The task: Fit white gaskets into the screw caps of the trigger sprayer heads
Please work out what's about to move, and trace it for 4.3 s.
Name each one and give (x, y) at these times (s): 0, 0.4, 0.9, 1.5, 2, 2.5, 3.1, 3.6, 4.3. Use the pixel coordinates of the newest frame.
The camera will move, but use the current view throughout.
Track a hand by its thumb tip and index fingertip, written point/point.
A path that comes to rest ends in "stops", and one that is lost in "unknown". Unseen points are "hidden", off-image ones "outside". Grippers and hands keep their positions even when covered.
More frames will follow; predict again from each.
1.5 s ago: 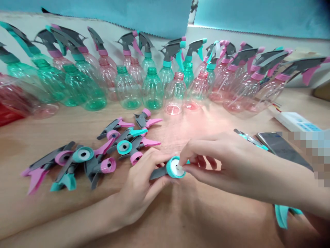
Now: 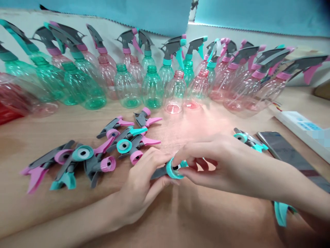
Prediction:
teal and gray trigger sprayer head: (169, 170) (171, 174) (170, 191) (119, 191) (124, 184) stops
teal and gray trigger sprayer head: (250, 141) (250, 141) (250, 141) (250, 141) (250, 141) (248, 141) (205, 161) (185, 179) (185, 189)
left hand: (170, 174)/(177, 171) (174, 179)/(181, 169) (172, 183)/(182, 175) (121, 196)/(130, 183) (223, 172)/(213, 155) (250, 139)/(249, 129) (207, 170)/(216, 154) (194, 180)/(195, 164) (201, 195)/(193, 179)
right hand: (187, 170)/(175, 172) (190, 174)/(181, 178) (189, 185)/(180, 190) (220, 195)/(202, 182) unknown

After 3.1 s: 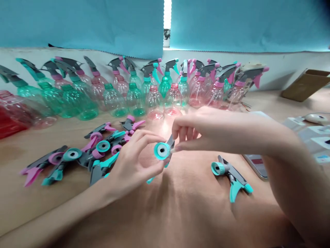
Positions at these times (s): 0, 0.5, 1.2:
teal and gray trigger sprayer head: (164, 153) (150, 169) (152, 178)
left hand: (163, 159)/(166, 145) (153, 168)/(151, 154) (157, 178)/(154, 167)
right hand: (178, 152)/(182, 147) (158, 181)/(157, 168) (155, 171)/(158, 163)

